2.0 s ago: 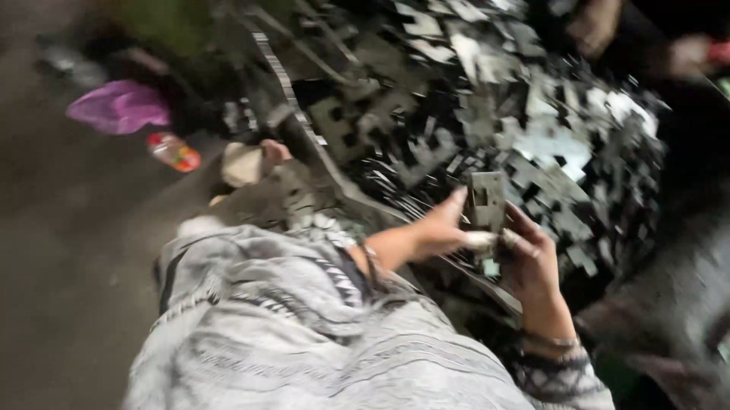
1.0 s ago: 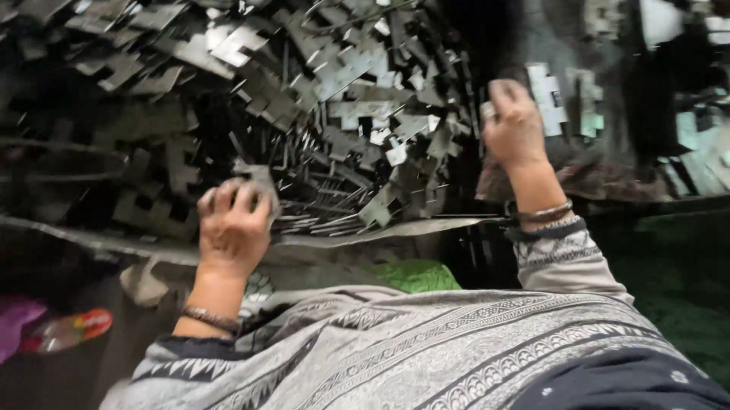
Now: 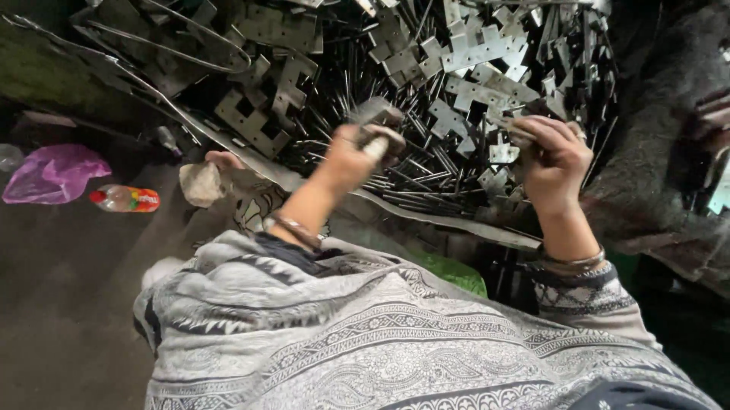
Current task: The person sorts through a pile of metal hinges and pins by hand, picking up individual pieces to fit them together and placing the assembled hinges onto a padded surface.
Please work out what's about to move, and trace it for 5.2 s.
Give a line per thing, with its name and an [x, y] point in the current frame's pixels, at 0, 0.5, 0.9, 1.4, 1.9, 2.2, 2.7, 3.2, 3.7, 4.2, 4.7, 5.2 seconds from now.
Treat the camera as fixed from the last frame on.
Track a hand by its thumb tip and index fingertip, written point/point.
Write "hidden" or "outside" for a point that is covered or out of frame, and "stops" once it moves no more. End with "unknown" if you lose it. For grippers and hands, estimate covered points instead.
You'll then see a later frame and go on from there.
notched steel hinge leaf: [374, 122] [400, 158] [389, 166] [467, 155] outside outside outside stops
notched steel hinge leaf: [534, 123] [508, 144] [443, 151] [477, 157] outside outside outside stops
notched steel hinge leaf: hidden hidden hidden hidden hidden [293, 94] [328, 149] [281, 115] [349, 160] [365, 143] [354, 162] [451, 153]
notched steel hinge leaf: hidden hidden hidden hidden hidden hidden [510, 124] [498, 133] [438, 154] [447, 156] [392, 140] [466, 159]
left hand: [391, 139]/[397, 132] [387, 167]/[396, 154] [396, 152]/[413, 136] [319, 157]/[303, 147] [272, 164]/[267, 141] [281, 141]/[264, 122] [324, 165]/[313, 129] [274, 121]/[295, 93] [346, 161]/[351, 161] [348, 154]/[355, 145] [362, 148]/[372, 130] [342, 116]/[298, 71]
right hand: [515, 137]/[517, 124] [510, 170]/[511, 137] [453, 175]/[454, 133] [484, 171]/[474, 137] outside outside [510, 152]/[498, 123] [503, 148]/[491, 120] [459, 151]/[469, 128] [471, 162]/[463, 146] [420, 167]/[408, 137] [469, 171]/[463, 141]

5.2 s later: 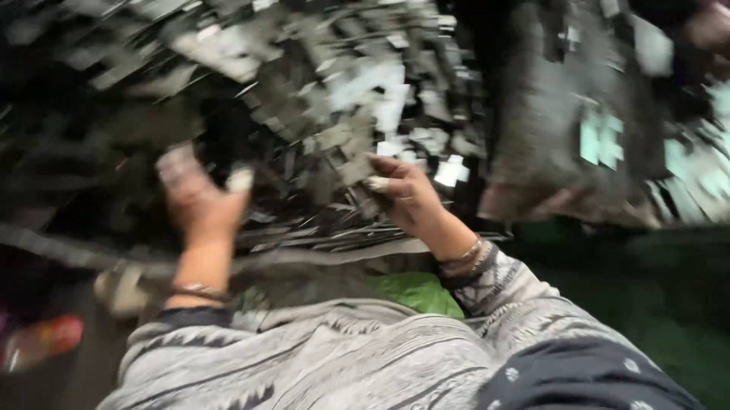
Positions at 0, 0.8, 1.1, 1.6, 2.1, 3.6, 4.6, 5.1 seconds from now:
notched steel hinge leaf: [356, 171] [538, 108] stops
notched steel hinge leaf: [366, 174] [545, 117] [545, 117] [545, 117] [545, 117] hidden hidden hidden
notched steel hinge leaf: [184, 170] [195, 177] [112, 205] [235, 184] [192, 181] [578, 106] [535, 107] [499, 109]
notched steel hinge leaf: hidden hidden [329, 136] [368, 127] [344, 140] [587, 107] [545, 107] [510, 108]
notched steel hinge leaf: hidden hidden hidden [347, 145] [347, 145] [347, 145] [344, 142] [376, 118]
left hand: [245, 170]/[184, 144] [157, 164]/[155, 166] [38, 178]/[93, 155] [249, 183]/[257, 172] [210, 153]/[213, 146] [193, 179]/[171, 135] [209, 201]/[183, 164] [187, 188]/[136, 168]
right hand: [377, 182]/[363, 156] [482, 120]/[487, 96] [356, 160]/[323, 146] [381, 116]/[371, 111] [374, 152]/[357, 127] [569, 108]/[578, 89] [345, 160]/[335, 129] [364, 106]/[361, 90]

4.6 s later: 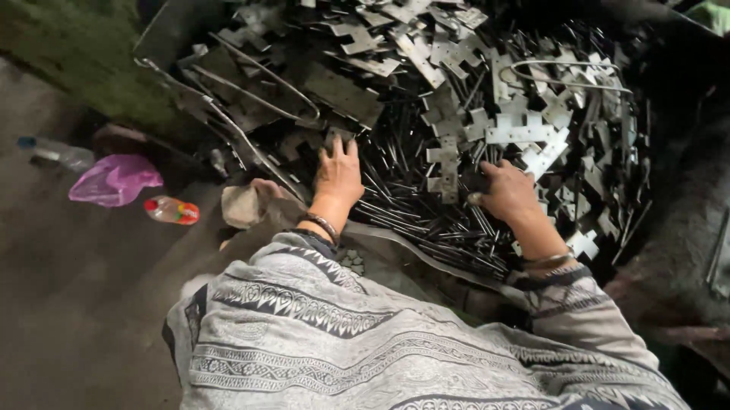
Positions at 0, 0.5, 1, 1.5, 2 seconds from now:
notched steel hinge leaf: outside [710, 232] [710, 232] [710, 232] hidden
notched steel hinge leaf: outside [721, 237] [721, 237] [721, 237] hidden
notched steel hinge leaf: [335, 139] [335, 139] [326, 137] [400, 147] [432, 203]
notched steel hinge leaf: [481, 182] [533, 177] [464, 187] [496, 198] [427, 220]
left hand: [350, 178]/[349, 140] [338, 159]/[312, 126] [334, 159]/[302, 134] [373, 184]/[377, 151] [405, 192]/[424, 190]
right hand: [479, 200]/[485, 168] [537, 163]/[538, 147] [476, 208]/[474, 184] [492, 202]/[491, 180] [432, 234]/[431, 200]

